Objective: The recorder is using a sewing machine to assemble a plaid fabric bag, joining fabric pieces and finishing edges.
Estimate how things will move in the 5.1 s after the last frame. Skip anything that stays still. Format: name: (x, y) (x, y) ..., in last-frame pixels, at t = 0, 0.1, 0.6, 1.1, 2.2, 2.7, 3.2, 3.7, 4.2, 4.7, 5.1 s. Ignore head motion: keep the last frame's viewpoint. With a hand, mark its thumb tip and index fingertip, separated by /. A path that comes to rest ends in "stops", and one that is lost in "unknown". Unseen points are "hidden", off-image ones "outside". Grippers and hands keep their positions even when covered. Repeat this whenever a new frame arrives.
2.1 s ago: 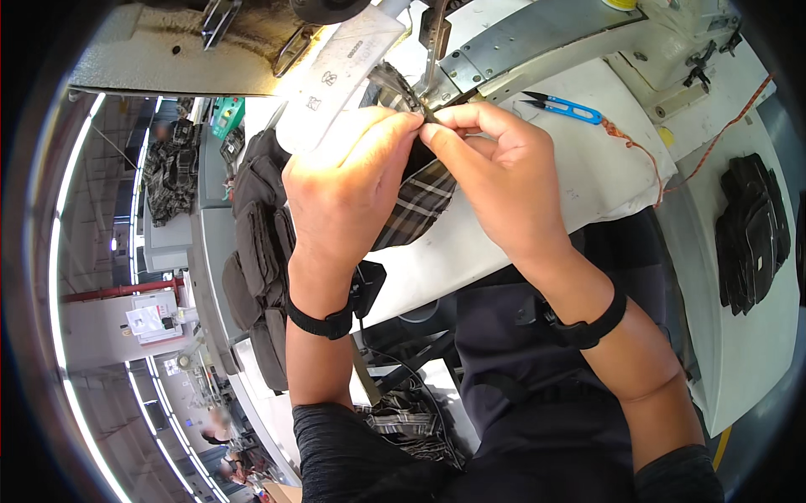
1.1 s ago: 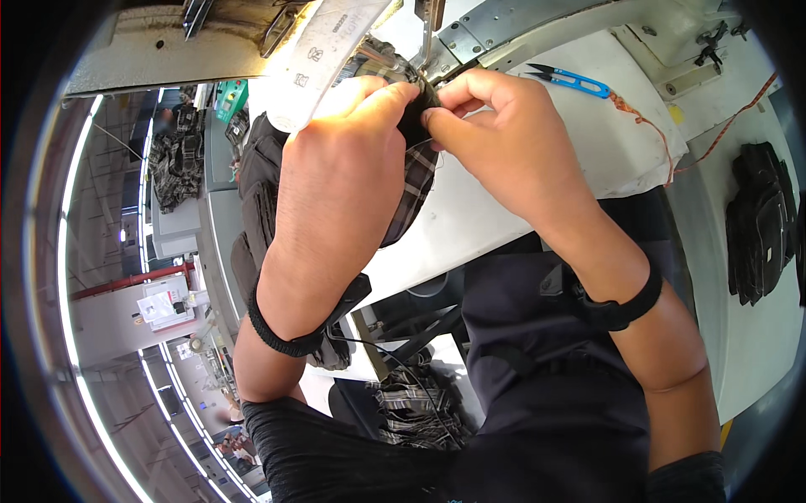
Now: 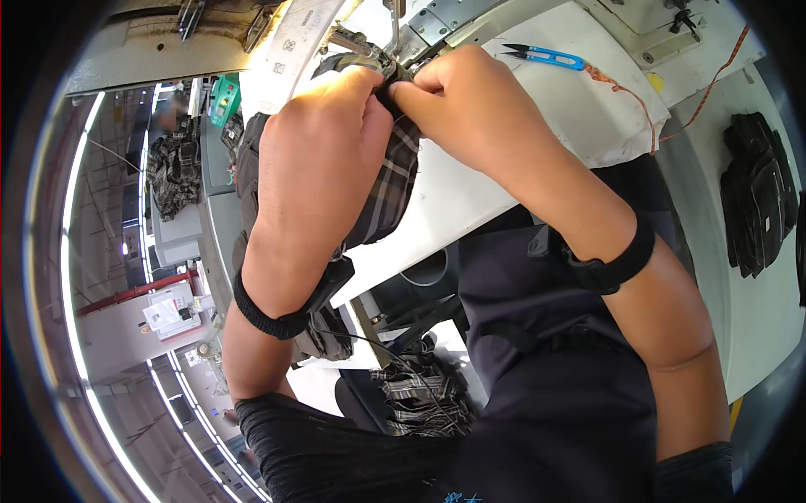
plaid pouch with white label: (388, 170) (392, 175) (414, 186) (437, 175) (389, 171) (384, 178) (369, 156) (333, 134) (349, 111) (349, 125) (338, 202)
blue thread snips: (545, 57) (545, 57) (545, 57) (545, 57) (545, 57) (545, 57) (545, 57) (545, 57) (522, 52) (538, 62) (476, 132)
left hand: (371, 103)/(373, 89) (375, 103)/(375, 91) (393, 96)/(388, 88) (406, 103)/(395, 92) (382, 190)/(384, 167) (382, 218)/(372, 184) (385, 215)/(366, 184) (349, 179)/(337, 152) (350, 143)/(347, 132) (369, 162)/(376, 151) (378, 237)/(374, 225)
right hand: (403, 99)/(433, 119) (403, 86)/(439, 107) (418, 113)/(444, 128) (425, 107)/(415, 129) (419, 124)/(416, 123) (437, 153)/(433, 148) (430, 113)/(428, 111) (409, 100)/(408, 103) (511, 82)/(502, 61) (537, 70)/(526, 55) (447, 153)/(456, 144)

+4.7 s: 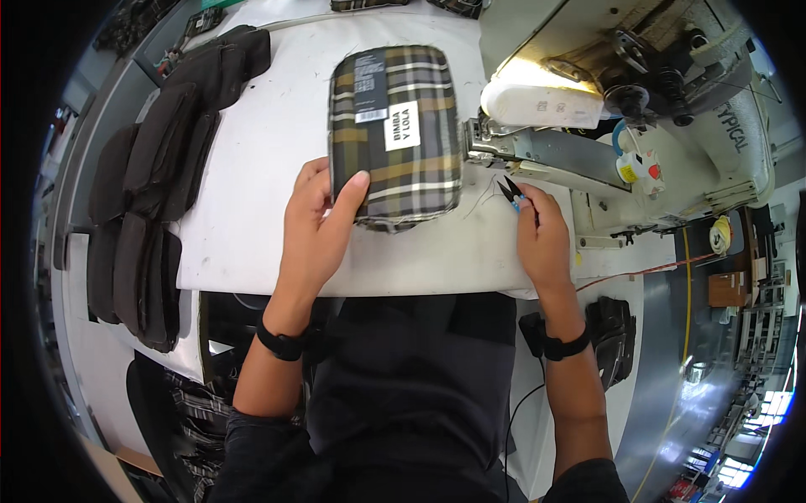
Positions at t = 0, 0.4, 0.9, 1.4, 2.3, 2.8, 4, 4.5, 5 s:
plaid pouch with white label: (394, 136) (326, 189) (334, 193) (338, 191) outside stops
blue thread snips: (515, 197) (444, 217) (427, 218) (497, 230) (490, 239) (498, 229) (543, 193) (515, 213) (513, 205)
plaid zippered fabric loop: hidden hidden hidden hidden hidden hidden (203, 390) (179, 402) (158, 411)
left hand: (363, 177)/(366, 170) (297, 247)/(298, 231) (295, 244)/(298, 230) (289, 246)/(285, 245) outside unknown
right hand: (519, 206)/(518, 190) (423, 220)/(426, 216) (409, 227)/(409, 219) (481, 236)/(482, 226) (471, 239)/(478, 226) (480, 229)/(486, 220) (533, 194)/(541, 172) (514, 219)/(521, 204) (510, 214)/(520, 197)

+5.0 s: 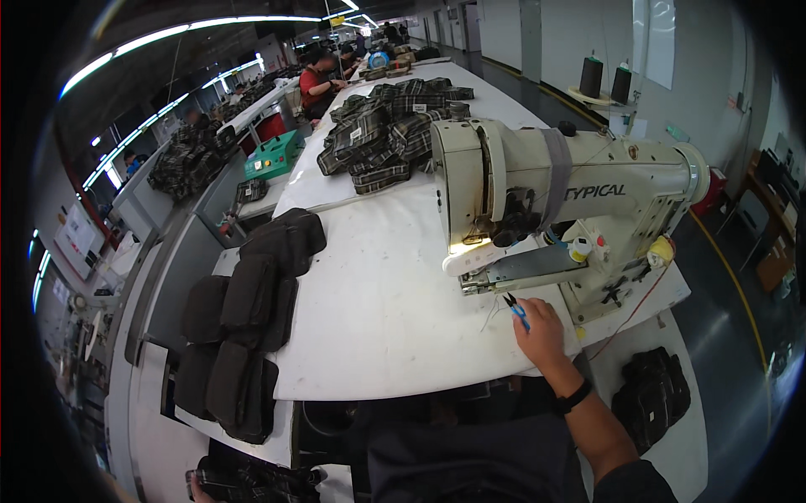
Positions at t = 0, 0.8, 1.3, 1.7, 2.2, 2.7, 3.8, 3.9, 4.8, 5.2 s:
plaid zippered fabric loop: (233, 484) (421, 371) (415, 375) (416, 382) (403, 384) (414, 354) stops
black panel with zipper: hidden (655, 398) (655, 398) (655, 398) (655, 398) (655, 398) (655, 398) (655, 398) (655, 398) (641, 388)
left hand: (205, 476)/(195, 462) (424, 392)/(431, 387) (419, 384)/(432, 385) (421, 388)/(431, 388) (332, 351)/(357, 357) (345, 370)/(347, 370) (237, 379)/(228, 372) (236, 383)/(224, 375) (241, 377)/(230, 372) (213, 378)/(203, 371)
right hand: (516, 319)/(520, 304) (436, 415)/(437, 408) (433, 413)/(449, 419) (432, 421)/(452, 427) (458, 432)/(457, 424) (473, 376)/(464, 360) (548, 495)/(545, 492) outside (645, 426)/(656, 411) (631, 416)/(645, 397)

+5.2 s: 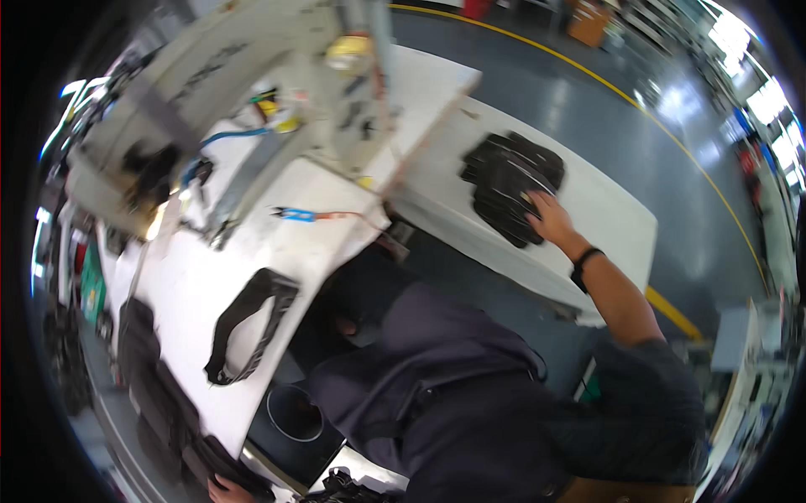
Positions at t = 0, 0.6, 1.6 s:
dark padded panel with plaid lining: hidden (201, 463) (288, 381)
black panel with zipper: (519, 186) (540, 179) hidden
left hand: (212, 474)/(205, 478) (232, 456)/(213, 459) (284, 377)/(276, 365)
right hand: (529, 216)/(529, 191) (566, 198)/(563, 193) (302, 357)/(302, 350)

